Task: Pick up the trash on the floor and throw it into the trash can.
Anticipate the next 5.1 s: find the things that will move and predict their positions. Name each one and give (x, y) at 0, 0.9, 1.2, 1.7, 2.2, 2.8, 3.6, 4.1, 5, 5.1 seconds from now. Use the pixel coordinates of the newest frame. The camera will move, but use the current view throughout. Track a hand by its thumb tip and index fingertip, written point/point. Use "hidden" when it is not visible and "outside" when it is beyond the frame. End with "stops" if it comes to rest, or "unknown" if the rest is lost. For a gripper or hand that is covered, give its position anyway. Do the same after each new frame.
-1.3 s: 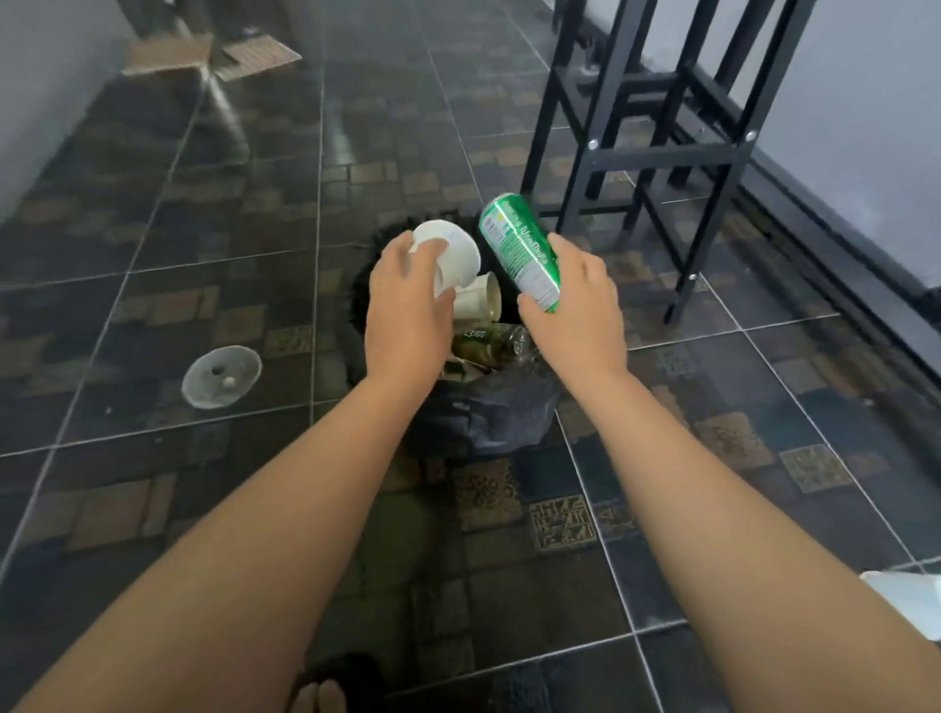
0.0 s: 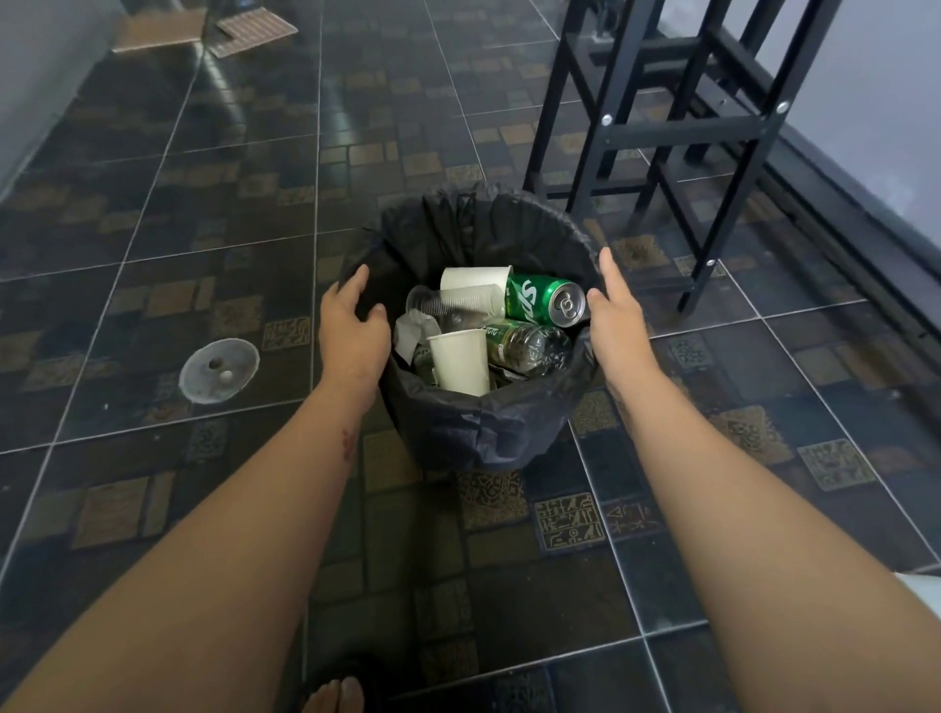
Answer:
trash can with black liner: (473, 326) (769, 371) (770, 366) (764, 367) (764, 367) (764, 367) (764, 367) (764, 367) (755, 365) (756, 362)
green soda can: (544, 300) (828, 378) (829, 376) (814, 364) (814, 364) (814, 364) (814, 364) (814, 364) (831, 373) (833, 375)
white paper cup: (460, 362) (717, 394) (718, 391) (724, 389) (730, 387) (730, 387) (730, 387) (730, 387) (717, 388) (716, 388)
red soda can: hidden (815, 664) (815, 664) (815, 664) (815, 664) (822, 651) outside (778, 280) (700, 320) (701, 319)
white paper cup: (923, 591) (923, 591) (923, 591) (923, 591) (923, 591) outside outside (889, 325) (787, 351) (788, 352)
left hand: (377, 304)/(365, 264) (684, 294)/(669, 251) (683, 287)/(671, 250) (829, 425)/(803, 371) (923, 672)/(890, 576) (861, 674)/(820, 575) outside (783, 308)/(752, 233) (682, 287)/(673, 261) (680, 287)/(681, 260)
right hand: (596, 289)/(606, 246) outside outside outside outside outside outside (864, 353)/outside (912, 368)/outside (921, 365)/outside

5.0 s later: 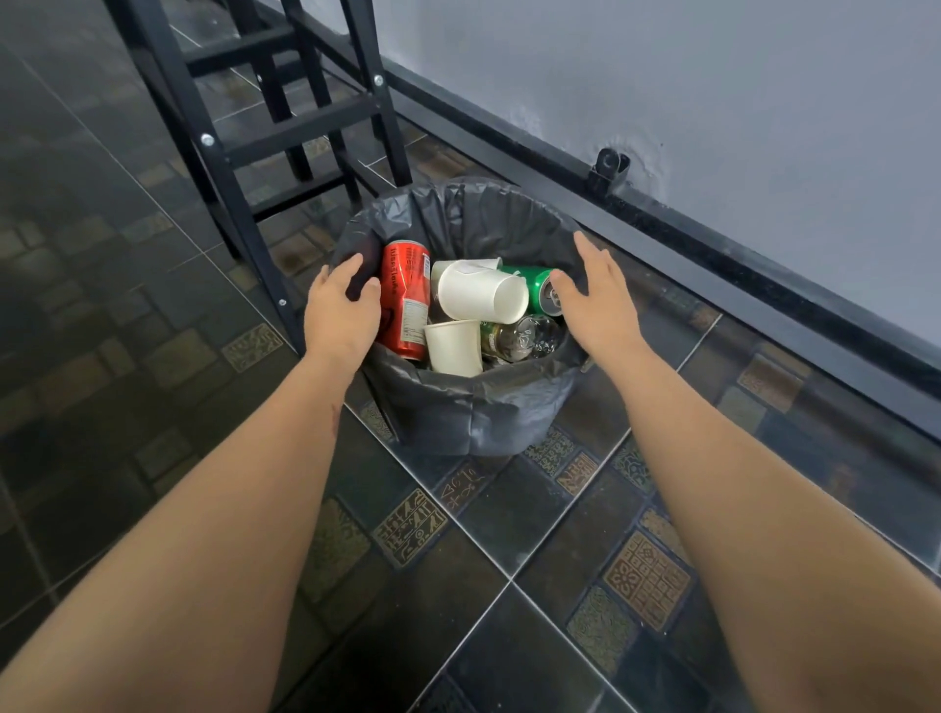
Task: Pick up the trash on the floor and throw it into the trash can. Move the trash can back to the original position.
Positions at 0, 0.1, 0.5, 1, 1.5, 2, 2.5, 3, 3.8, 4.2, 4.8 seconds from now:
trash can with black liner: (465, 316) (464, 314) (464, 314) (503, 294) hidden hidden hidden hidden hidden hidden hidden
green soda can: (534, 288) (535, 289) (537, 291) (582, 309) hidden hidden hidden hidden hidden hidden hidden
white paper cup: (454, 347) (454, 347) (454, 350) (472, 372) hidden hidden hidden hidden hidden hidden hidden
red soda can: (404, 298) (404, 298) (405, 298) (413, 272) hidden hidden hidden hidden hidden hidden hidden
white paper cup: (482, 293) (483, 293) (482, 293) (526, 263) hidden hidden hidden hidden hidden hidden hidden
left hand: (373, 277)/(359, 254) (371, 278)/(363, 251) (361, 286)/(358, 246) (353, 227)/(354, 188) unknown
right hand: (558, 270)/(579, 229) (562, 264)/(577, 229) (566, 271)/(578, 233) (637, 268)/(669, 222) unknown

